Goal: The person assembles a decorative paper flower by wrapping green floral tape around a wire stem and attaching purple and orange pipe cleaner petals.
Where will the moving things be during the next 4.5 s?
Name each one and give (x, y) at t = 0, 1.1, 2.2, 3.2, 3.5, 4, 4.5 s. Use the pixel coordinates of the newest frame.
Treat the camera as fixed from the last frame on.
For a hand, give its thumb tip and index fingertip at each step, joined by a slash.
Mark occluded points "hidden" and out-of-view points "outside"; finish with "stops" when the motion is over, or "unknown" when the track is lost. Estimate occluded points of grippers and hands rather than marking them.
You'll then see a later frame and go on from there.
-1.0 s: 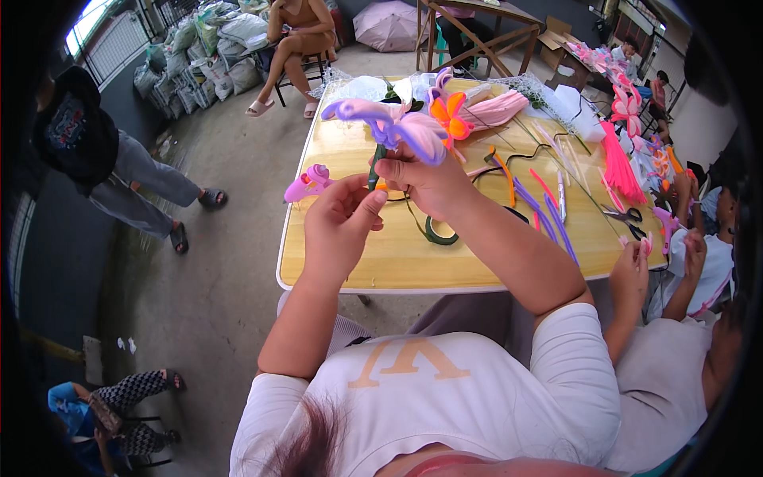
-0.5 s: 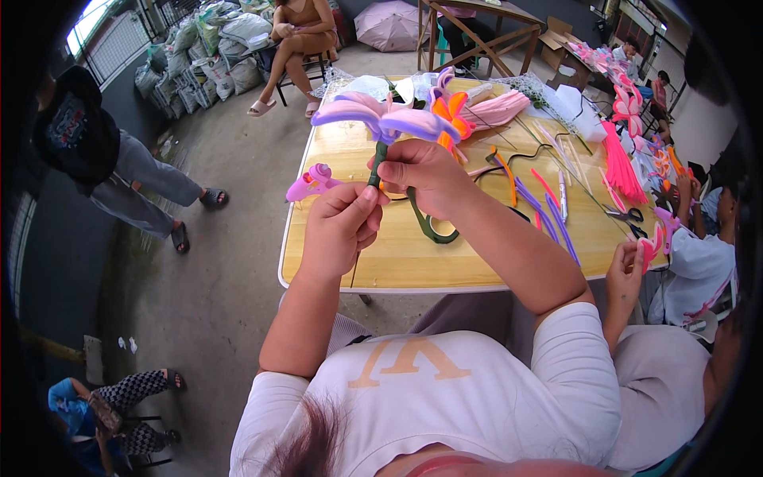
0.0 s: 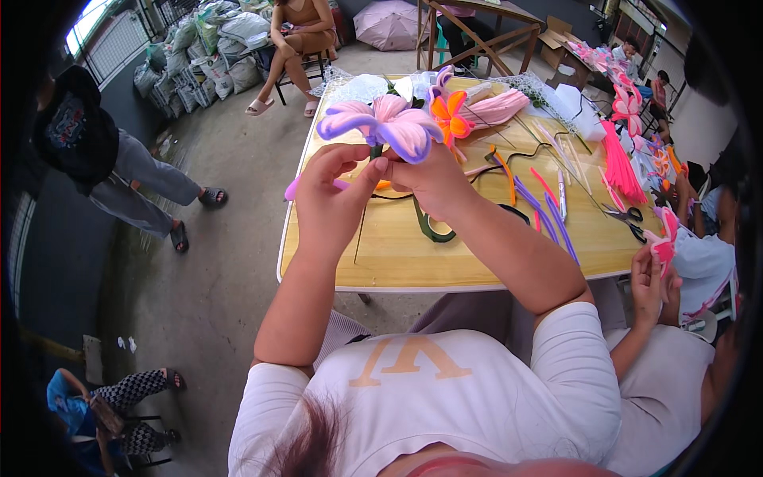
purple and pink pipe cleaner flower on a wire stem: (379, 136) (379, 129) (389, 121) (380, 121) (383, 120) (365, 116) (381, 114)
green floral tape roll: (436, 227) (437, 225) (437, 224) (431, 217) (427, 216) stops
left hand: (380, 164)/(367, 153) (375, 154)/(385, 148) (374, 189)/(387, 194) (363, 190)/(373, 195) (363, 191)/(377, 197) (350, 181)/(361, 183) (366, 180)/(376, 186)

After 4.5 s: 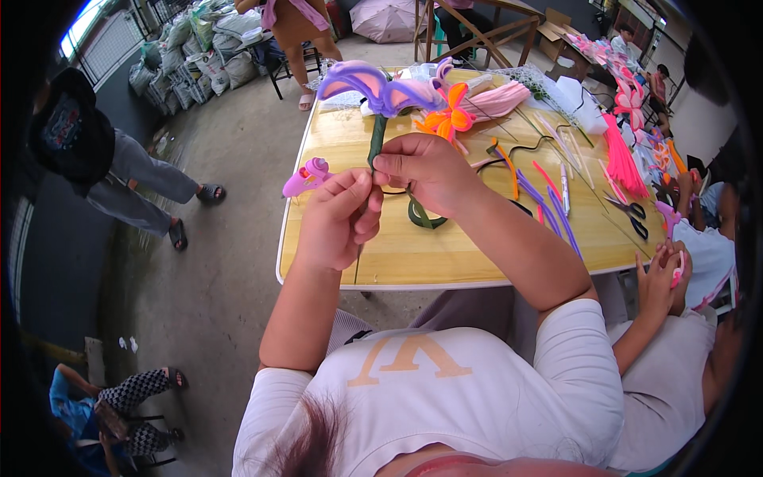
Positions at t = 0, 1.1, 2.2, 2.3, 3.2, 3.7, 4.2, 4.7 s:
left hand: (367, 176)/(377, 182) (364, 182)/(371, 187) (361, 184)/(375, 192) (368, 178)/(384, 183) (362, 184)/(369, 183) (360, 197)/(372, 197) (372, 194)/(381, 191) (364, 185)/(377, 189)

